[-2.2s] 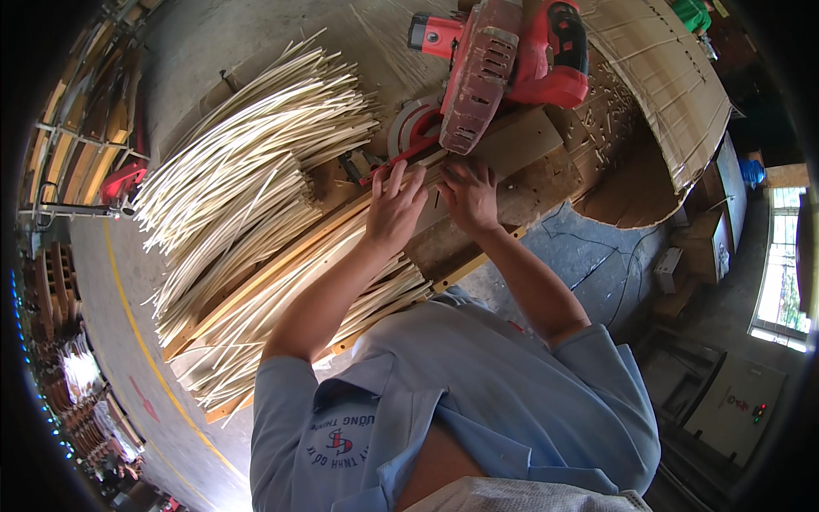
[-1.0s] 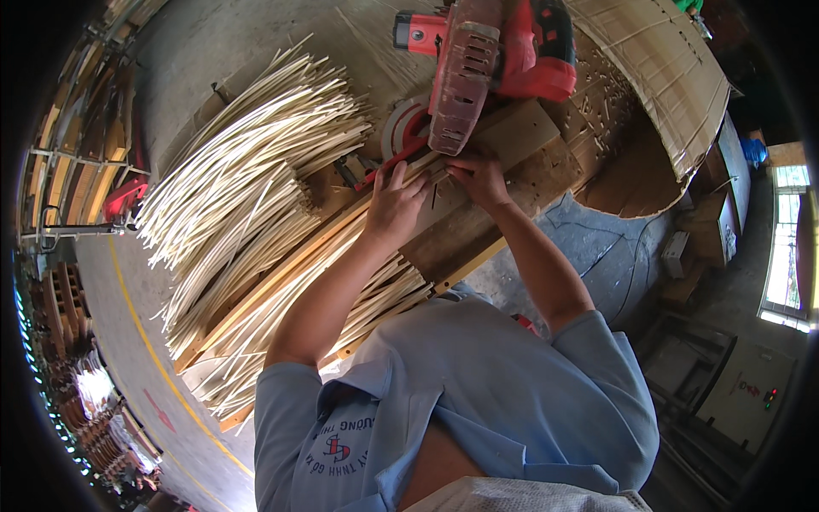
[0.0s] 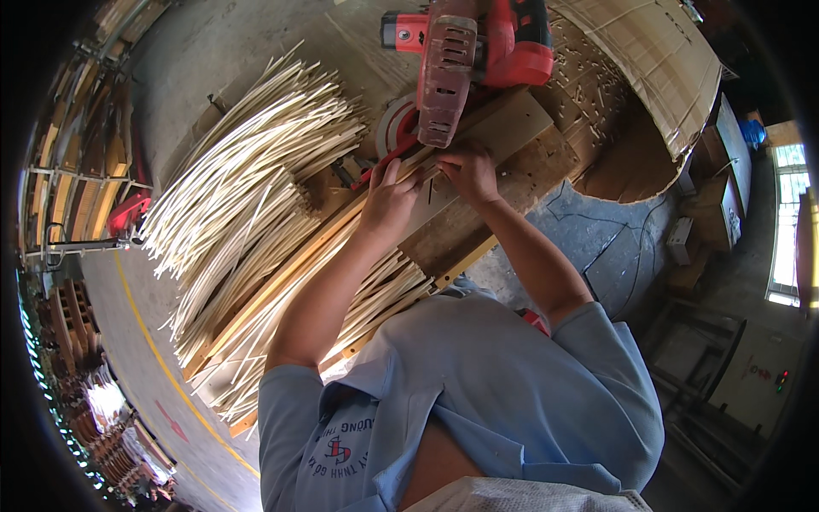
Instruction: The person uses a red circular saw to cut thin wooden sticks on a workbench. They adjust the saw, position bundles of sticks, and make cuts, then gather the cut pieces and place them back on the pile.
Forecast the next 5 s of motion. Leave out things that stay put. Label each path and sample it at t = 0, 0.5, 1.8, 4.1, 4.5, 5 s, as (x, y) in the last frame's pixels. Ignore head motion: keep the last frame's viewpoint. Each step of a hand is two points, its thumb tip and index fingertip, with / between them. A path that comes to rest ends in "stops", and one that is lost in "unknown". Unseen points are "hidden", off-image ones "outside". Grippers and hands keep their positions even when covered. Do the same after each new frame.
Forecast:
red circular miter saw: (462, 56) (462, 56) (462, 56) (468, 85) (471, 92) (467, 94)
right hand: (440, 165)/(437, 156) (441, 165)/(449, 161) (422, 195)/(425, 164) (481, 101)/(511, 111) (495, 113)/(512, 124) (494, 124)/(514, 125)

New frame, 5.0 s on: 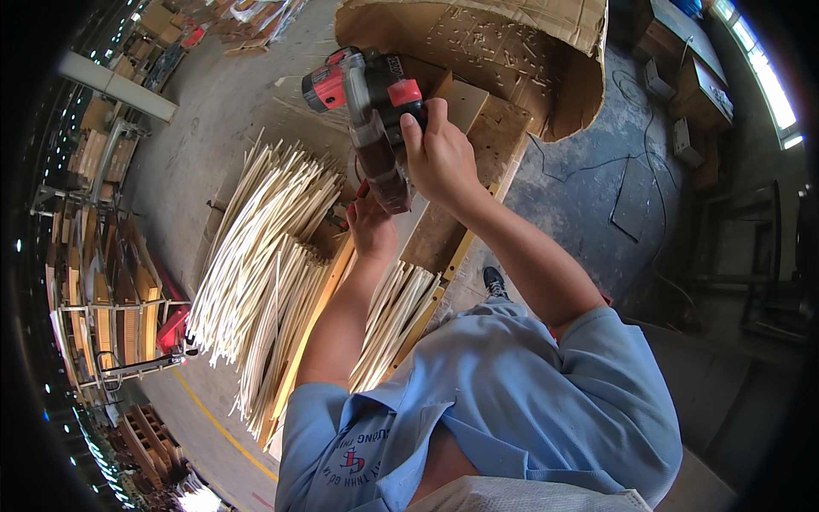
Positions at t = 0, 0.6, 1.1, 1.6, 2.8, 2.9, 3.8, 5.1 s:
red circular miter saw: (371, 108) (373, 108) (374, 110) (374, 109) (349, 86) stops
bundle of thin wooden sticks: (353, 274) (353, 272) (355, 270) (356, 270) (350, 275) (348, 272) (274, 309) (237, 260)
left hand: (387, 208)/(394, 192) (392, 209)/(392, 193) (394, 208)/(393, 195) (395, 205)/(395, 190) (385, 217)/(388, 202) (389, 215)/(390, 199) (294, 284)/(285, 267) (244, 254)/(228, 234)
right hand: (405, 117)/(427, 110) (410, 129)/(430, 121) (414, 136)/(430, 125) (416, 138)/(431, 127) (406, 194)/(401, 207) (390, 201)/(383, 214) (340, 210)/(337, 224) (390, 328)/(373, 312)

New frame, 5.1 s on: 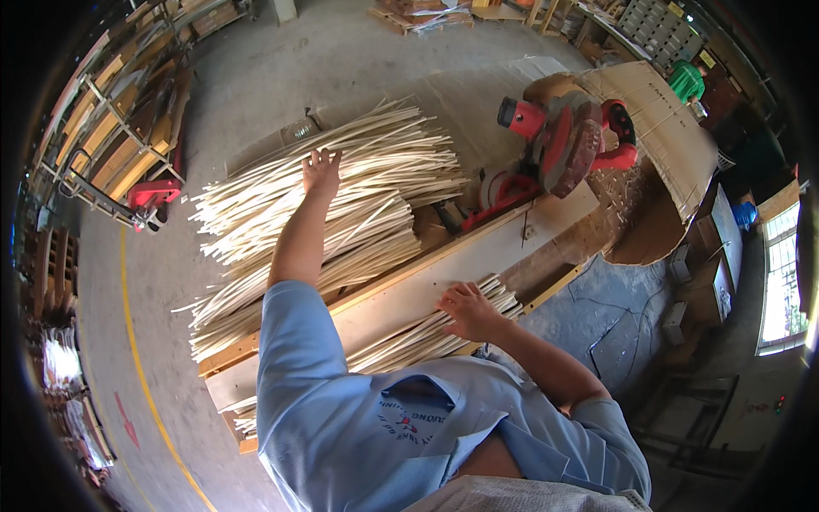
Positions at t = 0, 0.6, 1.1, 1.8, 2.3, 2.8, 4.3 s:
bundle of thin wooden sticks: hidden (386, 336) (354, 330) (376, 318) (363, 331) (342, 342) (446, 191)
left hand: (337, 178)/(337, 148) (396, 294)/(393, 275) (406, 312)/(397, 313) (416, 312)/(401, 325) (399, 322)/(388, 333) (373, 347)/(360, 331) (494, 254)/(491, 252)
right hand: (443, 330)/(437, 308) (444, 306)/(439, 298) (461, 286)/(466, 281) (467, 287)/(471, 289) (452, 292)/(454, 294) (452, 312)/(452, 305) (454, 269)/(442, 261)

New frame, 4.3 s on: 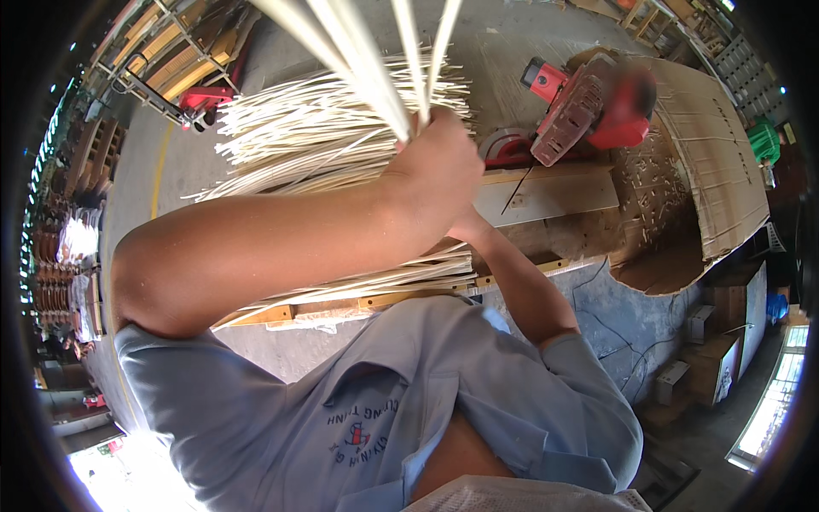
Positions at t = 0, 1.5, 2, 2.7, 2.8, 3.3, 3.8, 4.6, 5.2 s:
bundle of thin wooden sticks: (407, 118) (319, 169) (384, 194) (400, 209) (401, 208) (400, 207) (400, 208) (401, 203) (404, 201)
left hand: (410, 183)/(408, 180) (375, 190)/(375, 169) (402, 201)/(392, 201) (411, 211)/(399, 211) (411, 212)/(400, 211) (412, 210)/(397, 212) (413, 211)/(400, 213) (414, 205)/(397, 210) (411, 197)/(400, 193)
right hand: (416, 208)/(409, 197) (453, 193)/(458, 184) (429, 243)/(436, 233) (471, 220)/(487, 190) (470, 226)/(489, 193) (477, 222)/(493, 192) (480, 222)/(500, 195) stops

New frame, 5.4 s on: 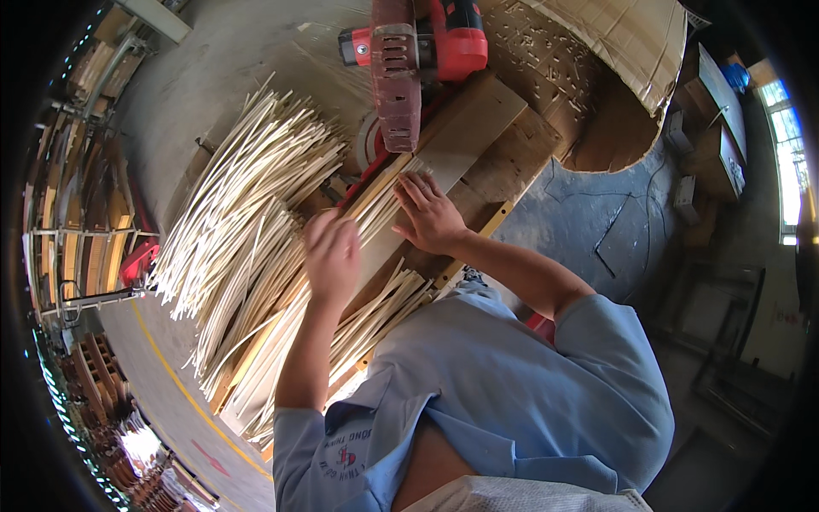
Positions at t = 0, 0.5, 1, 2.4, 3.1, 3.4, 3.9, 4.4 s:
bundle of thin wooden sticks: (315, 279) (328, 273) (327, 271) (301, 310) (316, 294) stops
left hand: (356, 231)/(353, 224) (394, 215)/(390, 195) (396, 219)/(393, 193) (406, 215)/(403, 193) (396, 216)/(396, 192) (398, 218)/(397, 195) (394, 216)/(396, 195) (391, 215)/(397, 194)
right hand: (395, 227)/(396, 186) (396, 226)/(394, 185) (400, 226)/(396, 184) (421, 179)/(427, 159) (415, 188)/(424, 153) (417, 190)/(424, 158) (415, 189)/(421, 161) (413, 189)/(419, 163)

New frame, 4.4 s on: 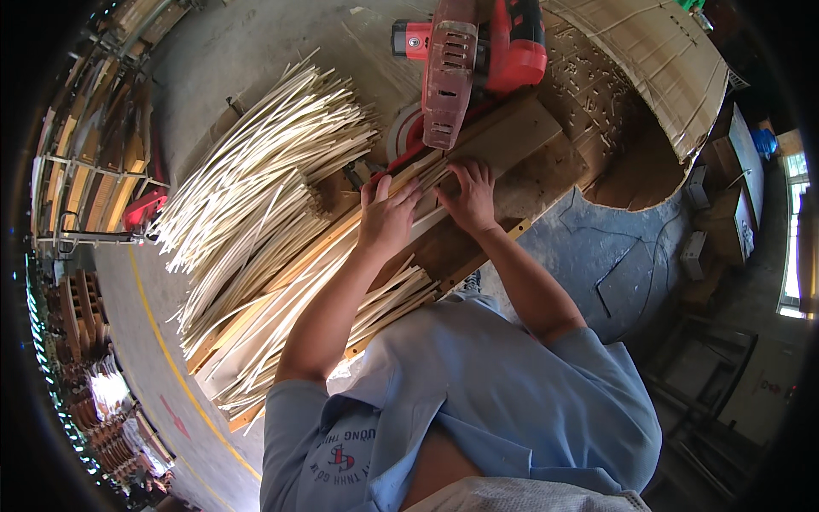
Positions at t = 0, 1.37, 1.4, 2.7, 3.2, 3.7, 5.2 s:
right hand: (437, 190)/(448, 166) (468, 198)/(465, 186) (467, 197)/(464, 186) (438, 200)/(443, 169) (427, 213)/(440, 173) (427, 215)/(441, 174) (441, 177)/(456, 180)

